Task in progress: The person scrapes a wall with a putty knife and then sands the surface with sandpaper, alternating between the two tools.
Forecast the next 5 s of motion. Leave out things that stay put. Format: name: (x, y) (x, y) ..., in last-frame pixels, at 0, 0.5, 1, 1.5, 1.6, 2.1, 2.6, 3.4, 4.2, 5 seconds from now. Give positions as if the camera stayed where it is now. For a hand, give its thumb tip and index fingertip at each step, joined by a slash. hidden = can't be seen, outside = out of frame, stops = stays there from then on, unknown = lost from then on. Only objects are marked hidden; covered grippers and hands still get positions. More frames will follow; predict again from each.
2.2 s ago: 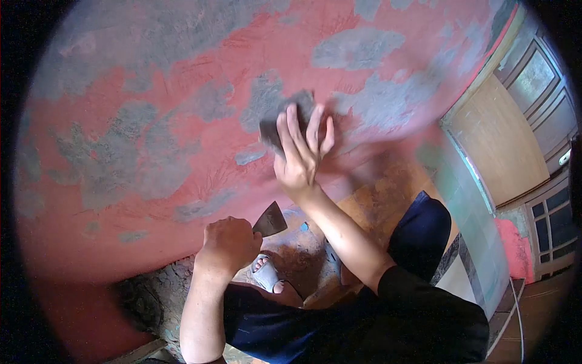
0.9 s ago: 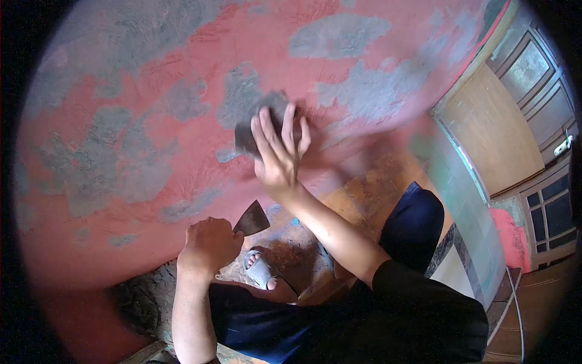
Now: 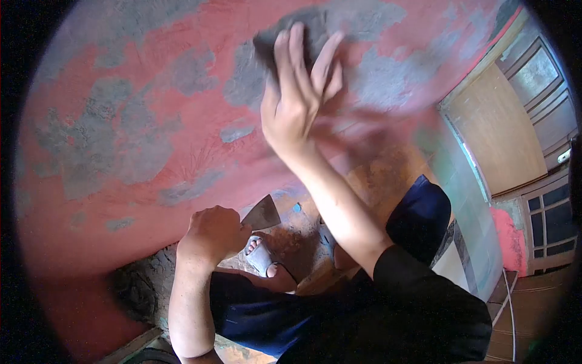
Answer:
putty knife with wooden handle: (248, 222) (248, 222) (249, 220) (248, 223) (247, 220) (246, 218) (246, 218) (245, 214) (240, 215) (260, 192)
folded gray sandpaper: (290, 44) (275, 87) (268, 95) (296, 42) (273, 93) (282, 70) (305, 25) (305, 32) (282, 116) (334, 113)
left hand: (244, 229)/(229, 232) (244, 228)/(229, 230) (247, 227)/(231, 228) (244, 231)/(230, 231) (243, 225)/(228, 226) (243, 222)/(227, 226) (243, 226)/(227, 227) (242, 219)/(226, 221) (239, 220)/(224, 220) (266, 204)/(246, 210)
right hand: (277, 79)/(283, 35) (268, 116)/(266, 83) (267, 120)/(261, 88) (279, 82)/(284, 36) (269, 121)/(265, 86) (276, 101)/(276, 62) (282, 63)/(296, 17) (287, 66)/(295, 26) (285, 138)/(284, 119) (331, 126)/(329, 112)

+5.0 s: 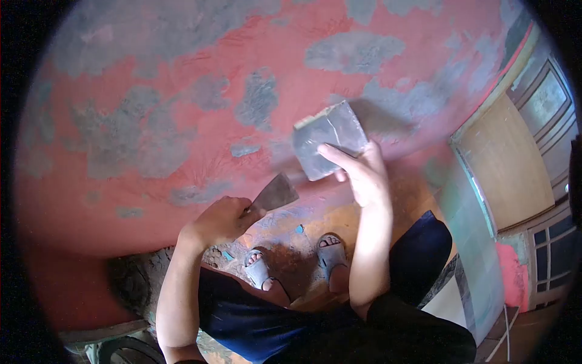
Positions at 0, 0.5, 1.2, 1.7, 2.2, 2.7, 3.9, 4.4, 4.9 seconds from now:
putty knife with wooden handle: (259, 205) (266, 206) (280, 193) (276, 176) (298, 174) (291, 167) (305, 180) (303, 183) (293, 179)
folded gray sandpaper: (329, 140) (296, 187) (293, 216) (258, 234) (238, 212) (253, 220) (298, 191) (294, 190) (288, 190)
left hand: (263, 215)/(245, 219) (291, 222)/(279, 193) (291, 221)/(281, 218) (249, 245)/(258, 225) (237, 214)/(239, 199) (255, 213)/(248, 194) (275, 174)/(292, 165) (274, 172)/(287, 160) (267, 176)/(277, 162)
right hand: (325, 151)/(325, 139) (307, 198)/(297, 176) (302, 189)/(302, 185) (303, 146)/(292, 139) (281, 161)/(285, 151) (274, 166)/(287, 162) (270, 167)/(284, 174) (267, 164)/(279, 170) (260, 165)/(273, 171)

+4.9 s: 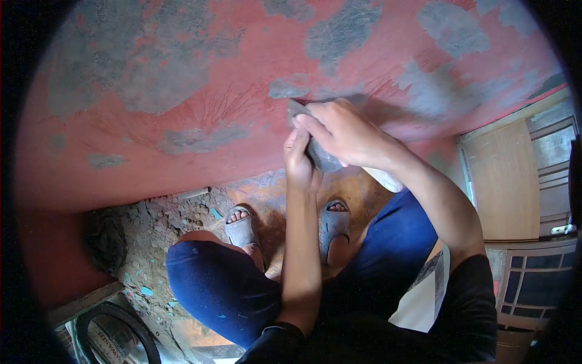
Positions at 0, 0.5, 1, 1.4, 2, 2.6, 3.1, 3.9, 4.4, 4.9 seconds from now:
putty knife with wooden handle: (336, 141) (355, 148) (352, 145) (350, 145) (328, 146) (358, 153) (372, 148) (368, 126) (361, 120) (355, 124)
folded gray sandpaper: (323, 153) (343, 161) (342, 160) (340, 161) (320, 164) (338, 156) (356, 159) (363, 153) (362, 149) (356, 152)
left hand: (300, 130)/(314, 116) (319, 130)/(337, 123) (316, 127)/(336, 125) (315, 129)/(331, 123) (293, 132)/(309, 120) (305, 124)/(330, 121) (330, 125)/(351, 126) (333, 113)/(356, 126) (338, 110)/(362, 120) (332, 111)/(359, 117)
right hand: (305, 115)/(315, 126) (322, 119)/(335, 131) (312, 116)/(325, 124) (308, 118)/(324, 126) (286, 123)/(303, 127) (335, 166)/(346, 150) (368, 158)/(351, 137) (385, 154)/(395, 136) (373, 151)/(377, 132) (363, 157)/(365, 139)

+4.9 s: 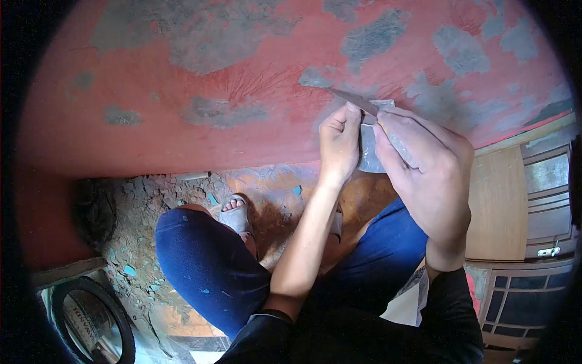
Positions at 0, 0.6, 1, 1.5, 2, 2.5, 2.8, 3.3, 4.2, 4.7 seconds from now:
putty knife with wooden handle: (374, 112) (365, 112) (367, 113) (369, 131) (369, 126) (374, 120) (376, 114) (369, 112) (364, 116) (362, 115)
folded gray sandpaper: (368, 141) (359, 140) (360, 140) (350, 142) (361, 145) (364, 139) (363, 138) (348, 136) (335, 135) (338, 137)
left hand: (352, 103)/(374, 112) (345, 103)/(362, 113) (340, 103)/(359, 111) (305, 108)/(334, 114) (328, 102)/(338, 133) (330, 98)/(339, 129) (331, 93)/(340, 119) (322, 93)/(332, 119) (313, 92)/(327, 97) (311, 92)/(328, 95)
right hand: (383, 133)/(387, 118) (377, 131)/(379, 116) (374, 132)/(376, 118) (381, 144)/(379, 132) (392, 143)/(388, 122) (393, 133)/(390, 114) (395, 128)/(393, 110) (387, 121)/(384, 115) (394, 138)/(389, 123) (389, 137)/(391, 124)

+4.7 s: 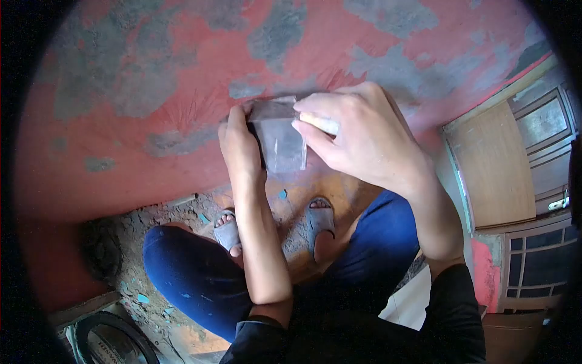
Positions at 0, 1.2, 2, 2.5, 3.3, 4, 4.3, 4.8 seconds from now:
putty knife with wooden handle: (289, 112) (290, 129) (310, 157) (297, 171) (283, 181) (271, 130) (298, 85) (216, 170)
folded gray sandpaper: (279, 138) (290, 153) (308, 170) (310, 167) (291, 180) (304, 154) (296, 156) (285, 160)
left hand: (240, 104)/(261, 101) (251, 125)/(270, 121) (296, 133)/(306, 144) (299, 140)/(303, 156) (287, 160)/(288, 168) (288, 109)/(282, 126) (321, 95)/(299, 97) (241, 179)/(225, 178)
right hand: (313, 127)/(314, 113) (302, 142)/(306, 131) (309, 173)/(319, 162) (292, 182)/(292, 195) (301, 191)/(299, 204) (322, 139)/(305, 138) (303, 151)/(297, 137) (290, 173)/(288, 166)

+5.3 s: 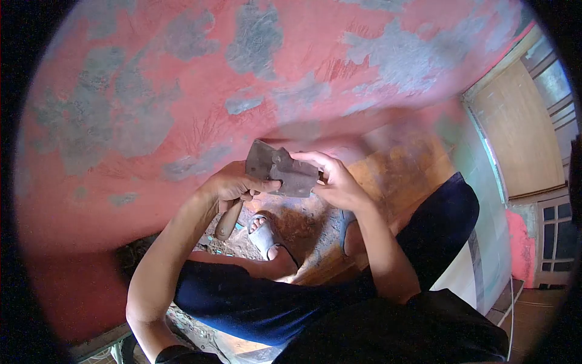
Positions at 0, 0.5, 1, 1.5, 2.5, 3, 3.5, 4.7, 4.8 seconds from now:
putty knife with wooden handle: (247, 185) (261, 182) (268, 178) (260, 172) (232, 190) (233, 193) (229, 196) (224, 194) (226, 192)
folded gray sandpaper: (293, 175) (304, 181) (311, 166) (302, 166) (307, 140) (279, 139) (312, 135) (280, 133) (289, 135)
left hand: (283, 185)/(273, 182) (294, 185)/(280, 177) (298, 185)/(288, 175) (287, 178)/(277, 170) (239, 197)/(230, 200) (235, 202)/(225, 206) (232, 204)/(220, 209) (230, 203)/(219, 202) (229, 201)/(218, 201)
right hand: (314, 188)/(293, 161) (307, 195)/(301, 176) (310, 168)/(305, 157) (298, 166)/(295, 154) (295, 145)/(300, 139) (275, 154)/(292, 129) (303, 143)/(303, 141) (285, 146)/(283, 133) (294, 148)/(291, 133)

